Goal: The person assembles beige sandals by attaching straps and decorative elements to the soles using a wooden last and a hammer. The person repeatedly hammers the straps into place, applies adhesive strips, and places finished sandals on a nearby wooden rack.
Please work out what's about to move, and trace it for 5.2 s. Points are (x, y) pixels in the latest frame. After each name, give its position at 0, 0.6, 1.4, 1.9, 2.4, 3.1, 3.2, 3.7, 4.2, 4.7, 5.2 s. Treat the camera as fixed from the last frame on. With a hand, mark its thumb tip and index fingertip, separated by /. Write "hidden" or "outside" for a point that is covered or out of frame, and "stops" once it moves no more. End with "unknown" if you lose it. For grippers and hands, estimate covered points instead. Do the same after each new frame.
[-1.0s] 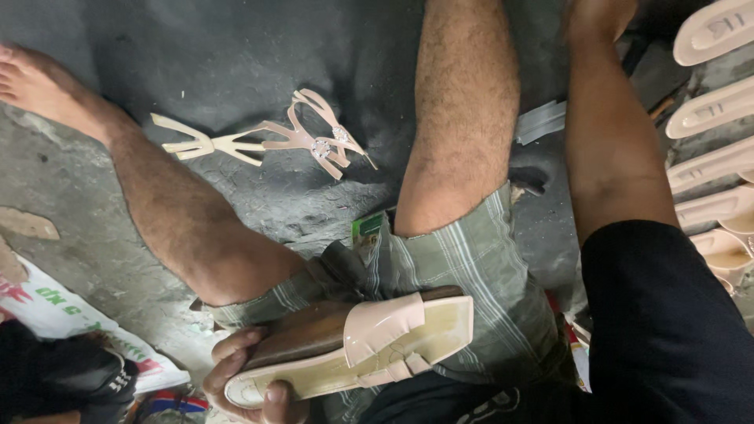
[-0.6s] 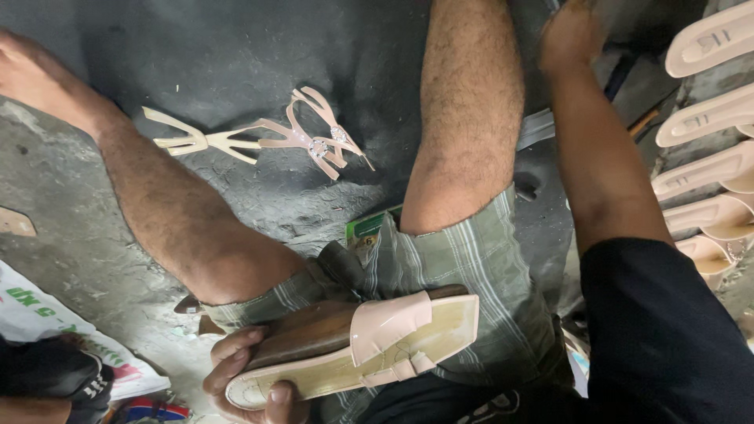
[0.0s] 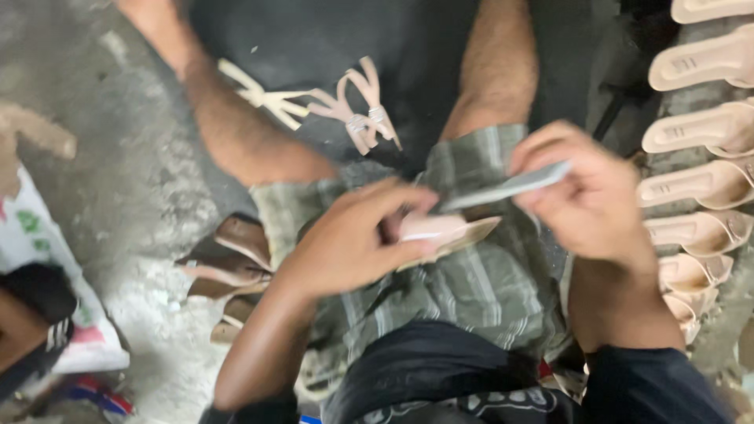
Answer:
beige sandal with wide strap: (434, 239) (421, 237) (421, 237) (421, 237) (421, 237) (421, 237) (421, 237) (421, 237) (421, 237) (413, 211) (409, 209)
brown wooden shoe last: (391, 228) (389, 236) (389, 236) (389, 236) (389, 236) (389, 236) (389, 236) (389, 236) (389, 236) (378, 202) (375, 197)
gray adhesive strip: (504, 188) (393, 146) (406, 136) (404, 132) (407, 142) (501, 145) (592, 60) (461, 219) (662, 192) (420, 230) (402, 233)
left hand: (415, 253)/(417, 211) (397, 190)/(395, 164) (409, 202)/(403, 171) (407, 194)/(401, 161) (405, 192)/(405, 179) (400, 196)/(400, 191) (402, 195)/(400, 189) (421, 208)/(416, 175) (406, 198)/(399, 138) (330, 247)/(322, 210) (364, 231)/(333, 213)
right hand: (529, 186)/(529, 174) (408, 219)/(412, 192) (428, 212)/(426, 188) (434, 198)/(428, 185) (421, 198)/(427, 179) (626, 111)/(625, 105) (653, 112)/(655, 103) (528, 247)/(531, 236) (638, 266)/(643, 256) (468, 241)/(475, 234) (432, 250)/(428, 235)

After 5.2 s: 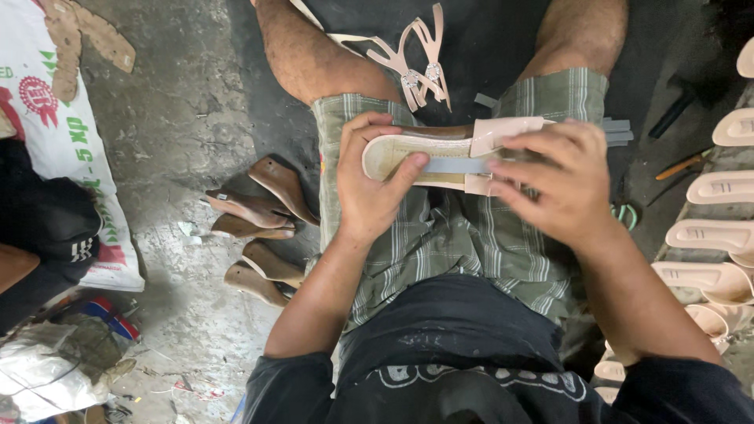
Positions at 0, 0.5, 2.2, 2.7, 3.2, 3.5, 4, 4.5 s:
brown wooden shoe last: (436, 131) (439, 131) (518, 254) (501, 261) (498, 271) (450, 245) (454, 164) (450, 208)
flat beige sandal sole: hidden hidden hidden hidden hidden (357, 90) (399, 106) (429, 132)
left hand: (423, 157)/(395, 133) (410, 148)/(392, 138) (508, 222)/(516, 177) (500, 221)/(511, 178) (514, 220)/(511, 127) (352, 112)/(383, 48) (373, 136)/(428, 104) (394, 151)/(477, 156)
right hand: (487, 191)/(488, 172) (527, 184)/(512, 161) unknown

